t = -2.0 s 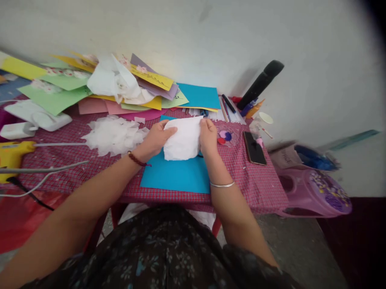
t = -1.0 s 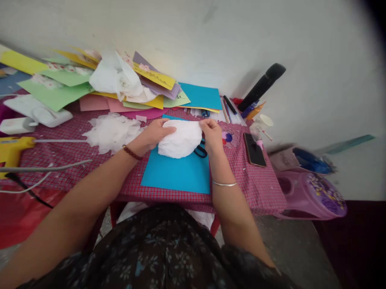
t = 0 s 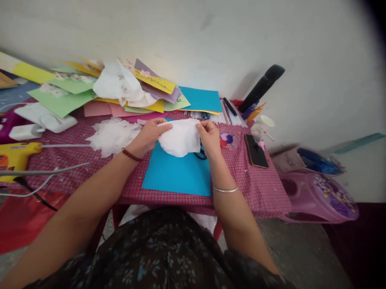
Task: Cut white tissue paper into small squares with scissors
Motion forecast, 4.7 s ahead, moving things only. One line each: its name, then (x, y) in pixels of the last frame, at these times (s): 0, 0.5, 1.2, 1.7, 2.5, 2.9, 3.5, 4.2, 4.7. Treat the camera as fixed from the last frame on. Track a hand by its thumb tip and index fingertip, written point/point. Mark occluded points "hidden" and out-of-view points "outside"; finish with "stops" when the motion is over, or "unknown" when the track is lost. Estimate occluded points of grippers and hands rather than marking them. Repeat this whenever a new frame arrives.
white tissue paper sheet: (180, 137) (181, 142) (188, 138) (189, 136) (177, 127) (183, 132) (174, 131) (177, 126) (172, 141)
left hand: (174, 126)/(169, 128) (178, 133)/(171, 134) (174, 126)/(170, 132) (175, 134)/(171, 133) (161, 116)/(160, 121) unknown
right hand: (197, 124)/(198, 127) (196, 125)/(196, 131) (208, 118)/(207, 130) (211, 118)/(208, 126) (193, 126)/(191, 126) (200, 123)/(198, 128) (177, 132)/(179, 136) (191, 126)/(193, 133) (186, 125)/(180, 133)

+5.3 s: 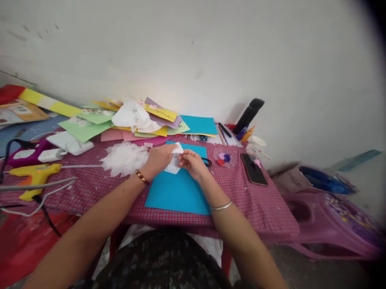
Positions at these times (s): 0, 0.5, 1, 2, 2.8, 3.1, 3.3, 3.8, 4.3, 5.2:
white tissue paper sheet: (175, 159) (177, 168) (178, 170) (176, 167) (179, 168) (178, 168) (177, 171) stops
left hand: (171, 153)/(177, 148) (178, 160)/(179, 159) (181, 157)/(181, 158) (170, 147)/(167, 150) (173, 158)/(172, 156) (170, 153)/(169, 151) (176, 152)/(177, 148) (180, 159)/(180, 151) (180, 160)/(182, 152) (177, 160)/(177, 162)

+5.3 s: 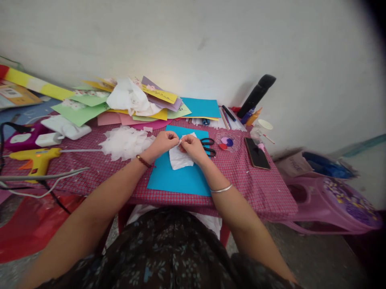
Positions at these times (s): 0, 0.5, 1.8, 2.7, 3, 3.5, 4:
white tissue paper sheet: (180, 155) (181, 155) (181, 155) (181, 155) (181, 154) (180, 145) (182, 149)
left hand: (177, 142)/(178, 143) (179, 143)/(180, 144) (179, 143)/(178, 145) (178, 143)/(179, 147) (175, 141)/(176, 142) (171, 131)/(169, 132) (182, 135)/(177, 143)
right hand: (181, 142)/(182, 143) (183, 145)/(182, 142) (180, 141)/(182, 143) (181, 142)/(183, 143) (182, 141)/(184, 142) (186, 132)/(188, 138) (180, 140)/(184, 145)

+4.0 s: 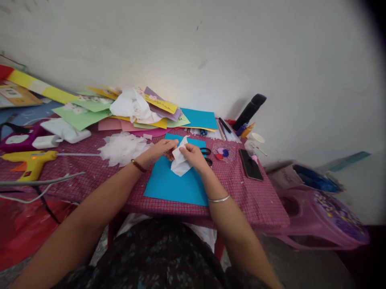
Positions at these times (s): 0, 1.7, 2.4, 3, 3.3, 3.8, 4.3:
white tissue paper sheet: (180, 157) (178, 147) (174, 158) (177, 147) (180, 147) (175, 152) (178, 150)
right hand: (179, 149)/(183, 153) (191, 141)/(188, 142) (184, 145)/(185, 150) (185, 145)/(191, 135) (197, 139)/(196, 144) (188, 142)/(189, 148) (195, 138)/(201, 147)

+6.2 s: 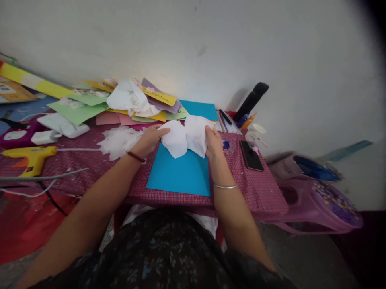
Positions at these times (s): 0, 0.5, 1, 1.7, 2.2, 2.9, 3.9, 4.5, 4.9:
white tissue paper sheet: (186, 136) (182, 136) (181, 148) (176, 150) (177, 151) (183, 150) (169, 138) (175, 141) (179, 140)
left hand: (171, 130)/(170, 129) (163, 125)/(157, 123) (176, 137)/(174, 135) (179, 130)/(170, 141) (178, 141)/(175, 145) (181, 144)/(180, 149) unknown

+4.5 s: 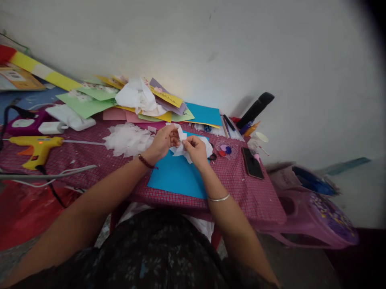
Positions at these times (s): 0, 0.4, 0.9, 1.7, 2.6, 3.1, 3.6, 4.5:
white tissue paper sheet: (180, 142) (184, 142) (184, 146) (182, 150) (183, 149) (183, 150) stops
left hand: (177, 127)/(178, 132) (187, 140)/(183, 143) (189, 144)/(192, 137) (183, 142)/(186, 144) (182, 141)/(182, 144) (186, 141)/(182, 142) (188, 142)/(184, 143) (188, 143)/(184, 146)
right hand: (183, 141)/(185, 145) (190, 136)/(192, 141) (200, 130)/(188, 133) (197, 132)/(188, 131) (185, 141)/(187, 143) stops

